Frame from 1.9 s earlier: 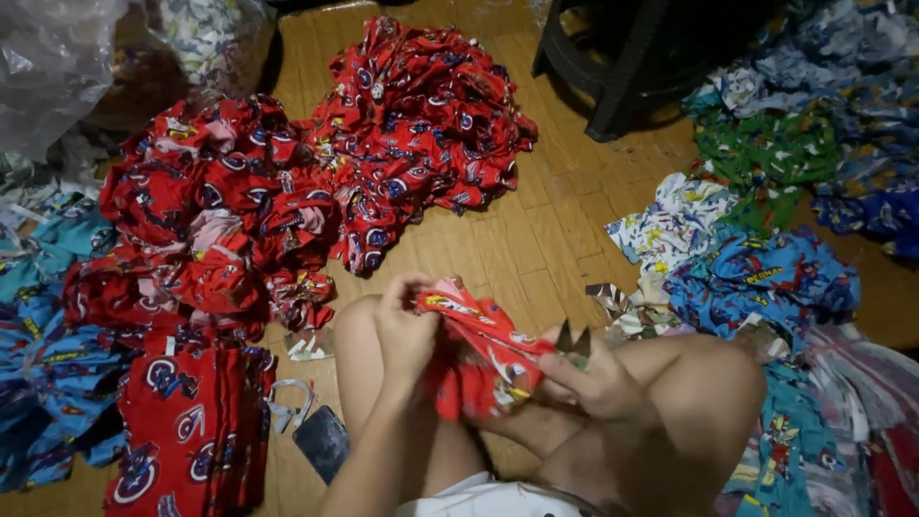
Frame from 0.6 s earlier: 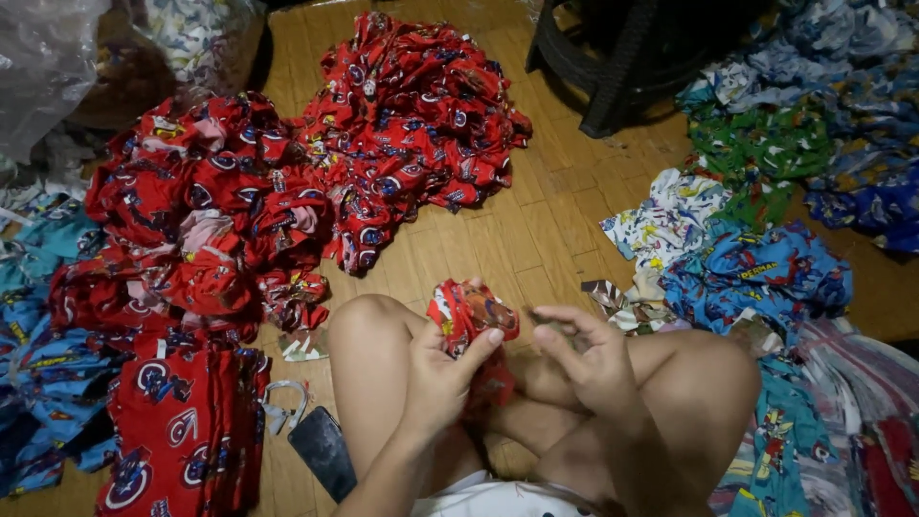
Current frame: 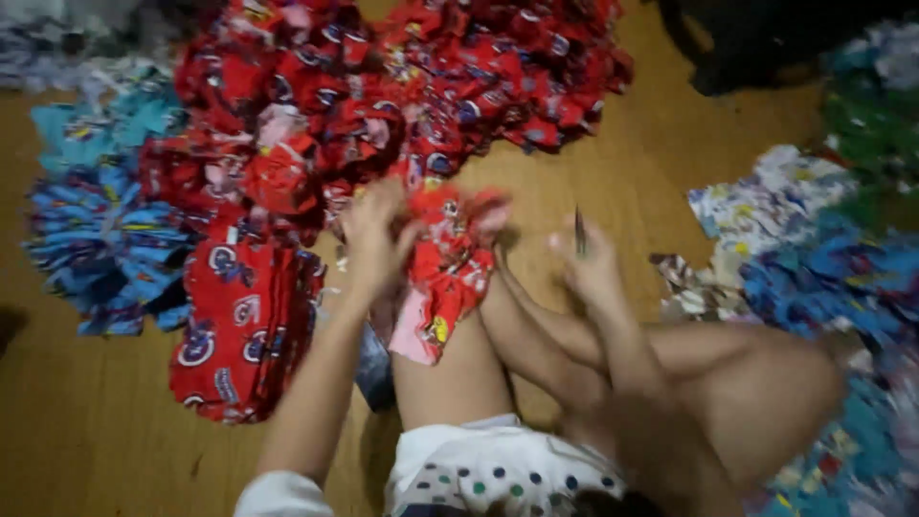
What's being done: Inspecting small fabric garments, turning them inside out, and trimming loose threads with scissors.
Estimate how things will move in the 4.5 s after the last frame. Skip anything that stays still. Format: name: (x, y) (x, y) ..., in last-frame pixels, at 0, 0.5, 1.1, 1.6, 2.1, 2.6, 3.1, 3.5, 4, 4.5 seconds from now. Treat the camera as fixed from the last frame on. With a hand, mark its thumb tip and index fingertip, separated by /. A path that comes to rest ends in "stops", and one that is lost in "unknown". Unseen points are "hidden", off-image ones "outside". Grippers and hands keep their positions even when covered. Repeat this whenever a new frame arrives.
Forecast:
small red cartoon-print shirt: (448, 270) (428, 291) (418, 291) (637, 257) (594, 238) (605, 231) (578, 243) (591, 235) stops
green-handled thread snips: (580, 234) (456, 299) (466, 310) (615, 255) (781, 193) (700, 287) (674, 224) (697, 205) (706, 209) (688, 239)
red cartoon-print garment: hidden hidden hidden hidden hidden hidden hidden (481, 120) (425, 34) (451, 327)
left hand: (422, 227)/(410, 209) (388, 330)/(383, 328) (339, 344)/(350, 311) (386, 222)/(398, 209) (518, 149)/(540, 144) (528, 254)/(531, 246) (521, 182)/(529, 169) (486, 85)/(483, 90) outside (384, 271)/(380, 263)
right hand: (554, 241)/(568, 242) (434, 315)/(447, 288) (451, 326)/(459, 301) (717, 145)/(704, 101) (749, 204)/(747, 204) (693, 282)/(698, 284) (661, 233)/(662, 228) (687, 200)/(694, 200) (695, 204)/(698, 199) (671, 231)/(679, 226)

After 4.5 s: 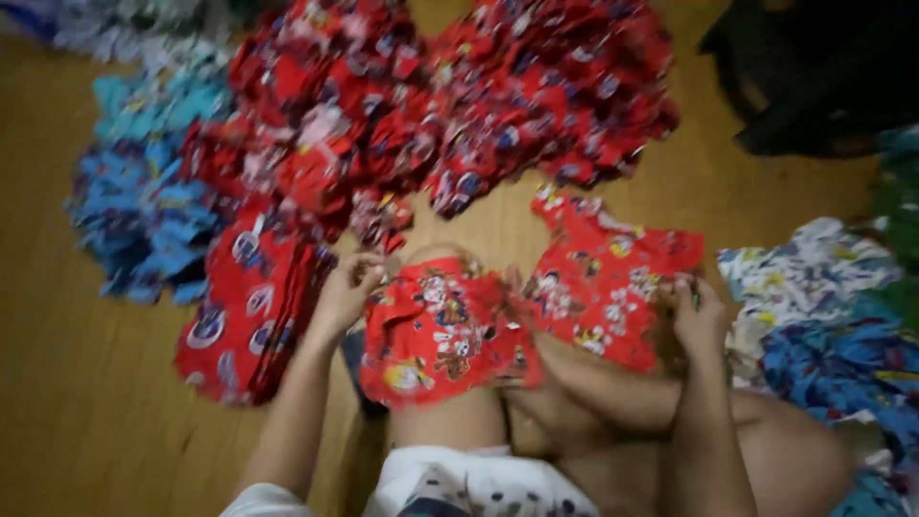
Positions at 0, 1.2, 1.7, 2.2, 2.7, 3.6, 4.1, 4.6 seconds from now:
green-handled thread snips: (692, 293) (735, 313) (728, 306) (721, 300) (712, 297) (539, 368) (667, 350) (621, 310)
red cartoon-print garment: (445, 333) (324, 51) (324, 51) hidden hidden hidden hidden hidden
red cartoon-print garment: hidden hidden (456, 51) outside (451, 164) (460, 296) (531, 328) (512, 301)
left hand: (384, 272)/(382, 264) (499, 117)/(498, 118) (461, 73)/(451, 59) outside outside (487, 361)/(487, 353) (492, 326)/(493, 292) (548, 298)/(525, 282)
right hand: (677, 282)/(686, 278) (720, 309)/(721, 302) unknown

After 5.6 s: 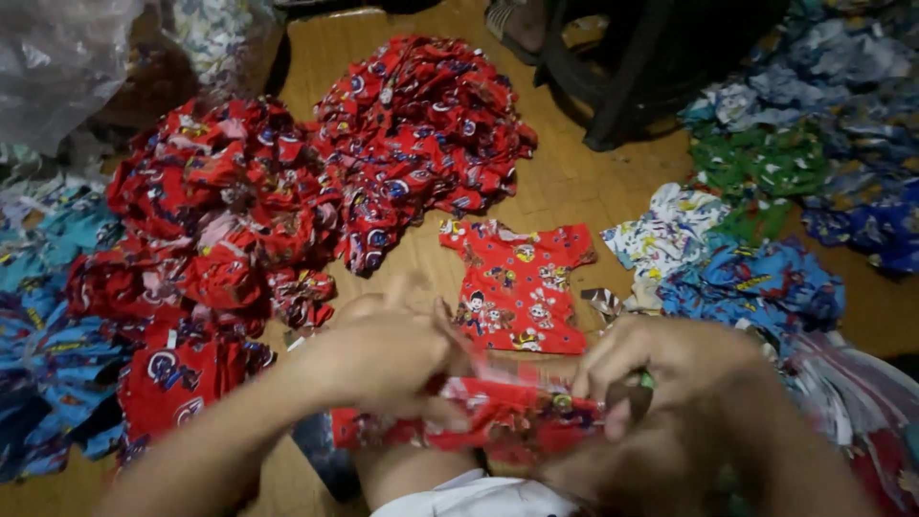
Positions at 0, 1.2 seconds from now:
green-handled thread snips: (632, 385) (626, 294)
red cartoon-print garment: (488, 414) (566, 343)
left hand: (443, 424)/(443, 392) (550, 339)/(509, 328)
right hand: (614, 447)/(611, 409) (629, 330)/(591, 302)

